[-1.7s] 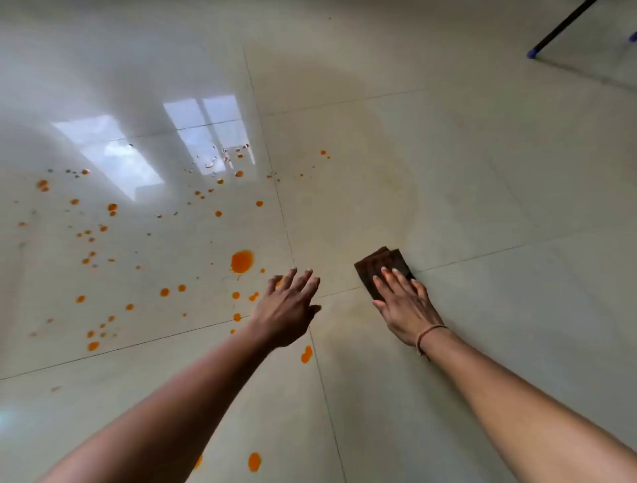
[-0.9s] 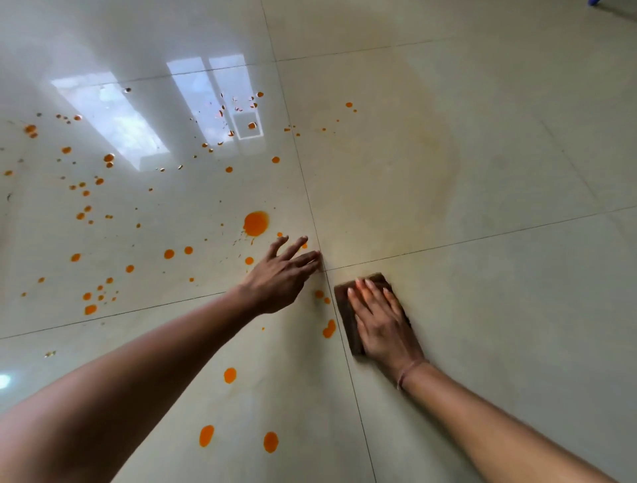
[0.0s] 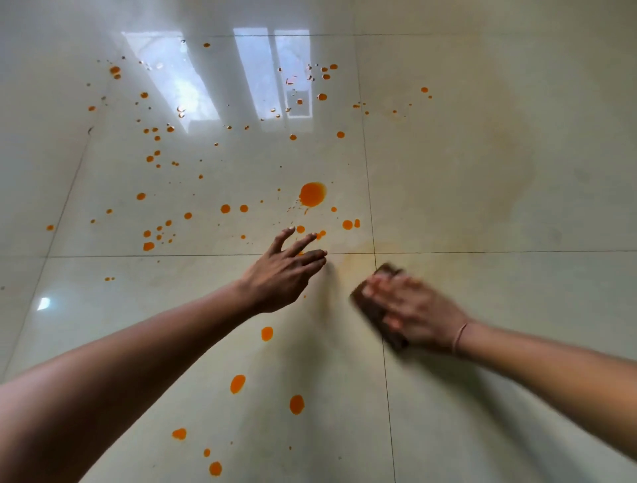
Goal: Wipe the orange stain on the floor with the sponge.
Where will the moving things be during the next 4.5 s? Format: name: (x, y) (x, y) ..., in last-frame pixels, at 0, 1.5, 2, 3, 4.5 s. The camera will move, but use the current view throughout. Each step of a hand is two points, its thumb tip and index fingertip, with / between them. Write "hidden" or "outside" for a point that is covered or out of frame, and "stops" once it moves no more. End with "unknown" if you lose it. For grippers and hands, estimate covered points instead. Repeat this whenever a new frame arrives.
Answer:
dark brown sponge: (390, 306) (268, 304) (303, 416) (264, 454) (142, 346)
left hand: (309, 273)/(325, 252) (190, 343)/(207, 307) (193, 371)/(204, 332) (139, 431)/(144, 388) (74, 406)/(54, 378)
right hand: (387, 313)/(371, 284) (260, 315)/(254, 282) (307, 436)/(280, 400) (266, 474)/(237, 436) (135, 370)/(128, 332)

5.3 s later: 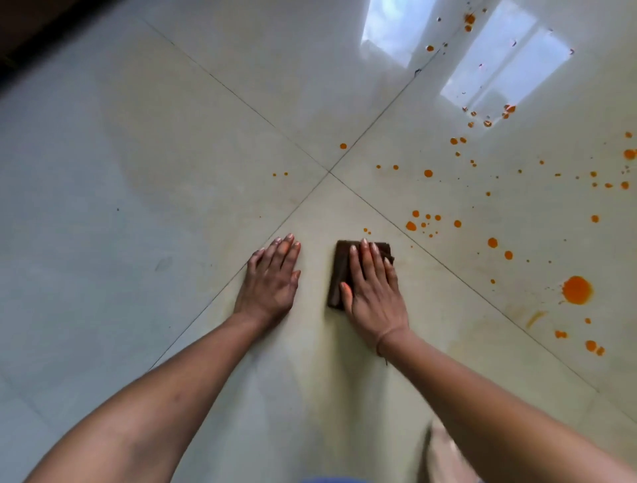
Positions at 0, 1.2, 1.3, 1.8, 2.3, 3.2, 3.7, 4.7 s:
dark brown sponge: (359, 275) (282, 207) (279, 204) (302, 196) (336, 160) (416, 161) (411, 230) (456, 267)
left hand: (295, 275)/(293, 250) (241, 189)/(237, 166) (242, 190)/(238, 166) (266, 175)/(261, 150) (303, 140)/(304, 123) (363, 153)/(370, 126) (375, 156)/(379, 136) (429, 201)/(431, 180)
right hand: (347, 283)/(362, 247) (269, 220)/(274, 186) (265, 216)/(276, 183) (290, 205)/(301, 174) (323, 167)/(339, 139) (401, 161)/(423, 142) (394, 236)/(412, 205) (439, 269)/(462, 240)

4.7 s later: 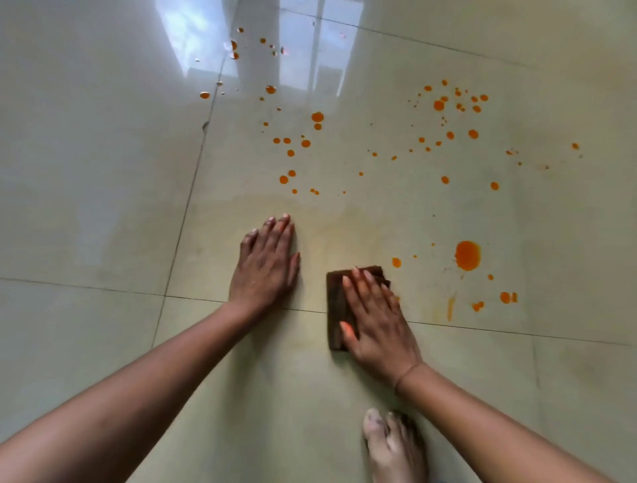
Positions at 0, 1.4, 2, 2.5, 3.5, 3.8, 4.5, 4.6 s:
dark brown sponge: (358, 308) (333, 325) (337, 343) (470, 293) (490, 273) (482, 295) (508, 304) (485, 271)
left hand: (295, 256)/(286, 229) (267, 267)/(260, 236) (319, 266)/(322, 239) (407, 271)/(405, 239) (399, 272)/(402, 240) (415, 282)/(404, 240) (448, 277)/(443, 226) (447, 278)/(444, 227)
right hand: (344, 321)/(349, 275) (322, 340)/(327, 294) (325, 361)/(332, 312) (454, 293)/(480, 274) (473, 270)/(495, 251) (464, 304)/(485, 274) (492, 316)/(513, 280) (474, 288)/(490, 246)

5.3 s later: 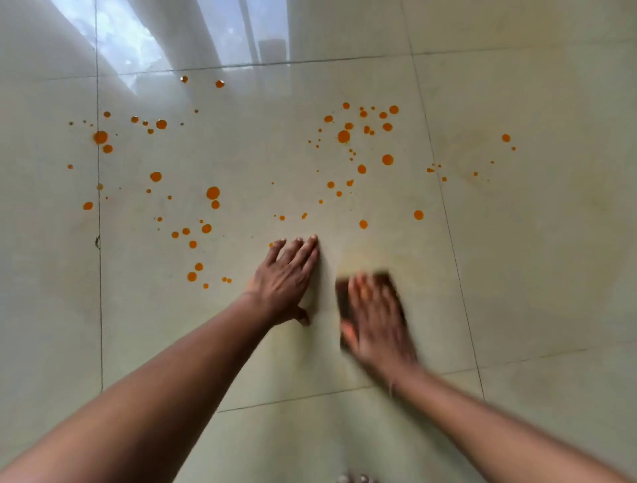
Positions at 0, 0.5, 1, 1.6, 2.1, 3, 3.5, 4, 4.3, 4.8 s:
dark brown sponge: (370, 309) (367, 230) (343, 258) (305, 175) (299, 255) (235, 269) (203, 279) (220, 225) (223, 236) (174, 210)
left hand: (315, 316)/(318, 235) (311, 312)/(322, 228) (280, 277)/(251, 192) (274, 275)/(249, 189) (267, 279)/(229, 206) (214, 307)/(143, 247) (182, 318)/(109, 259) (187, 291)/(116, 229) (192, 290)/(117, 230) (123, 271)/(51, 208)
right hand: (344, 321)/(354, 282) (343, 235)/(360, 202) (323, 268)/(329, 228) (283, 184)/(296, 151) (279, 269)/(280, 229) (221, 292)/(208, 253) (192, 306)/(176, 268) (205, 245)/(203, 207) (215, 257)/(204, 219) (158, 226)/(156, 188)

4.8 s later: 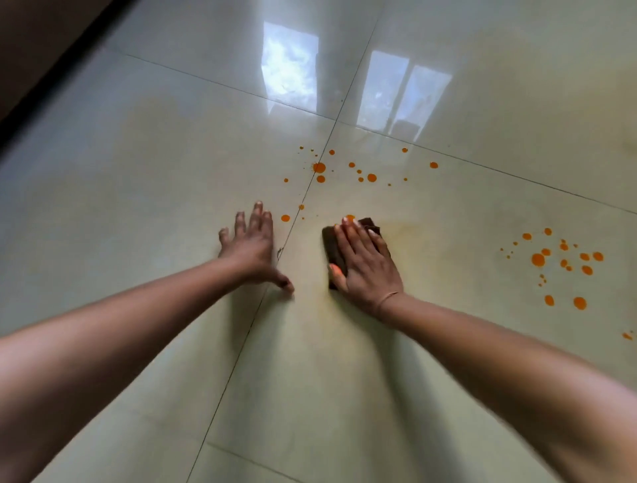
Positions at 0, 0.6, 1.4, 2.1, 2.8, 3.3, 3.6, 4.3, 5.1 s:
dark brown sponge: (354, 254) (331, 277) (299, 193) (300, 178) (312, 178) (316, 184) (309, 151) (353, 173) (375, 191)
left hand: (292, 289)/(264, 208) (282, 269)/(248, 193) (270, 268)/(250, 189) (271, 269)/(245, 188) (270, 266)/(244, 189) (278, 228)/(258, 154) (277, 228)/(258, 154) (274, 228)/(288, 152) (317, 229)/(306, 152)
right hand: (337, 263)/(346, 227) (311, 293)/(320, 252) (278, 201)/(290, 169) (275, 181)/(292, 152) (286, 181)/(298, 157) (294, 187)/(305, 160) (287, 154)/(298, 126) (332, 175)/(350, 153) (355, 189)/(375, 165)

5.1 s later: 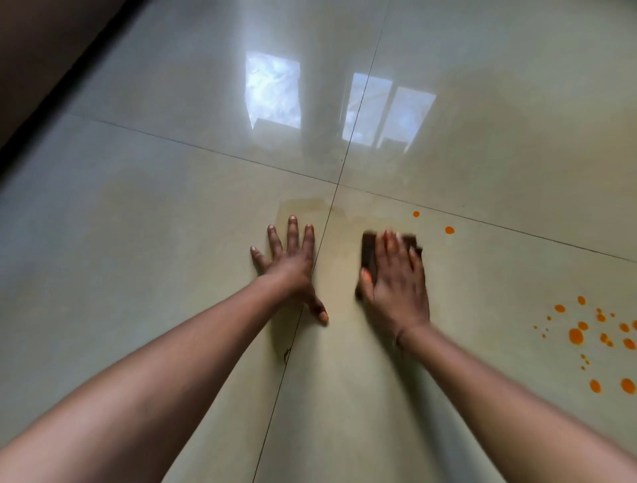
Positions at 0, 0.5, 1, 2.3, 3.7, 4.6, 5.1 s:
dark brown sponge: (389, 267) (414, 310) (428, 231) (397, 258) (512, 337) (552, 339) (571, 331)
left hand: (328, 319)/(307, 224) (330, 320)/(328, 226) (365, 291)/(361, 204) (368, 291)/(355, 203) (445, 346)/(469, 259) (503, 328)/(526, 249) (514, 341)/(535, 256)
right hand: (367, 268)/(386, 235) (390, 317)/(403, 279) (403, 233)/(422, 203) (377, 270)/(384, 235) (491, 345)/(503, 306) (524, 332)/(548, 306) (544, 323)/(568, 299)

